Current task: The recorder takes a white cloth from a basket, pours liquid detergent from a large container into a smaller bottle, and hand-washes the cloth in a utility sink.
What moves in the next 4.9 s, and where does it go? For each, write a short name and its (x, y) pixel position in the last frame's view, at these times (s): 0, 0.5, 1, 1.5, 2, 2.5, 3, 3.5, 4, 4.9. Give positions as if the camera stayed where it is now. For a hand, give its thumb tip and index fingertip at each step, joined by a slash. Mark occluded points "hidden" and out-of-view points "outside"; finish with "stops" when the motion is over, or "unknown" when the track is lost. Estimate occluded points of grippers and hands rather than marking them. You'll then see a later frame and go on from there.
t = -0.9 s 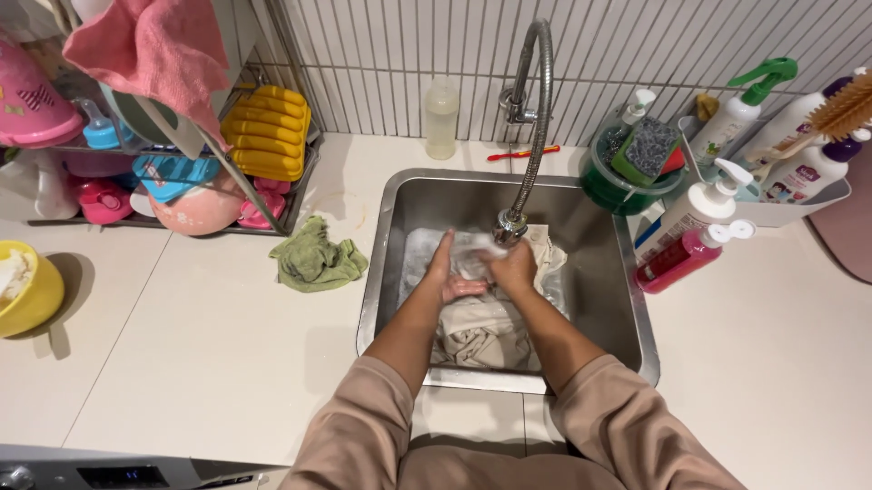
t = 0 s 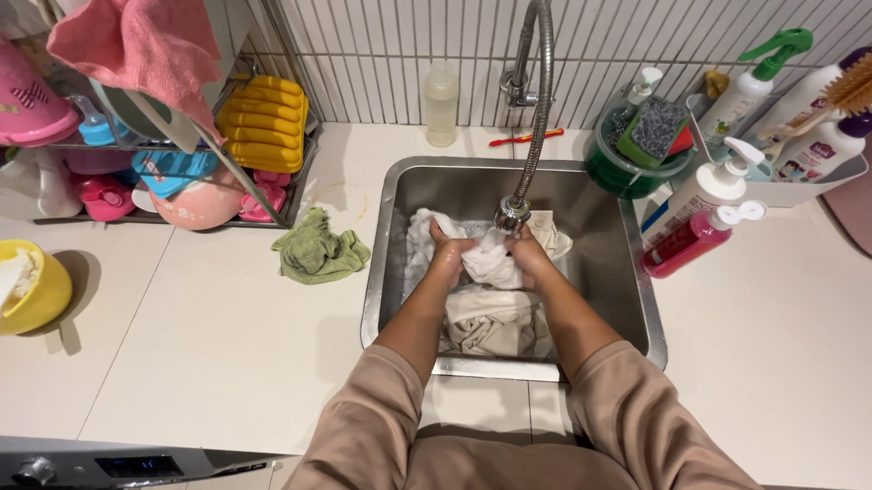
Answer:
white cloth: (486, 259) (481, 252) (493, 246) (485, 242) (482, 247) (477, 264) (494, 269) (463, 264) (485, 253) (471, 238)
left hand: (475, 240)/(437, 216) (472, 232)/(458, 225) (494, 265)/(473, 234) (451, 229)/(449, 221) (467, 229)/(470, 231) (446, 238)/(465, 238) (473, 245)/(501, 254) (446, 218)/(471, 249) (489, 235)/(472, 219) (488, 252)/(465, 230)
right hand: (504, 240)/(504, 218) (488, 238)/(494, 225) (525, 219)/(525, 207) (523, 232)/(523, 209) (470, 256)/(484, 228) (484, 268)/(481, 245) (522, 229)/(500, 231) (453, 263)/(464, 254) (492, 235)/(481, 238) (483, 235)/(503, 197)

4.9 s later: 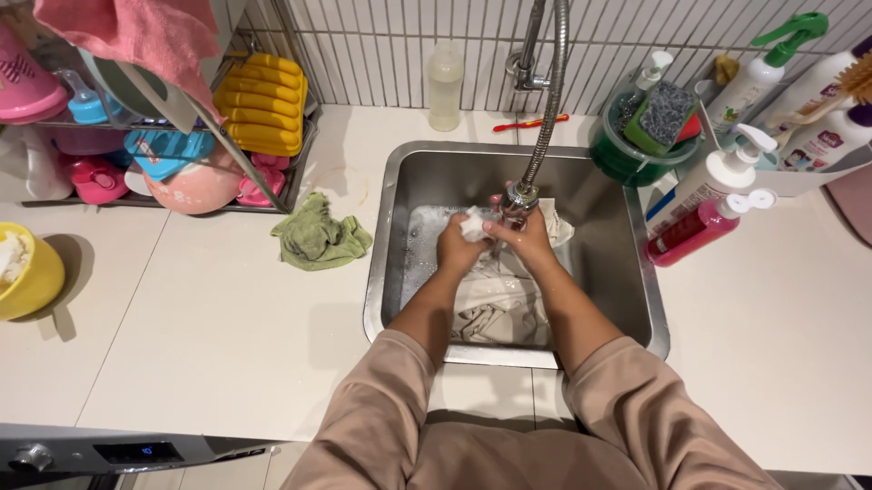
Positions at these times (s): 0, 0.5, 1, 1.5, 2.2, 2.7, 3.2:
white cloth: (474, 227) (486, 239) (475, 245) (494, 261) (488, 245) stops
left hand: (491, 242)/(467, 220) (499, 239)/(480, 208) (441, 221)/(467, 233) (484, 233)/(502, 246) (489, 222)/(470, 213) (471, 210)/(473, 226) (467, 213)/(480, 221)
right hand: (488, 225)/(509, 186) (476, 262)/(486, 216) (472, 265)/(474, 227) (503, 234)/(491, 235) (493, 225)/(493, 224) (490, 224)/(499, 210) (474, 248)/(480, 239)

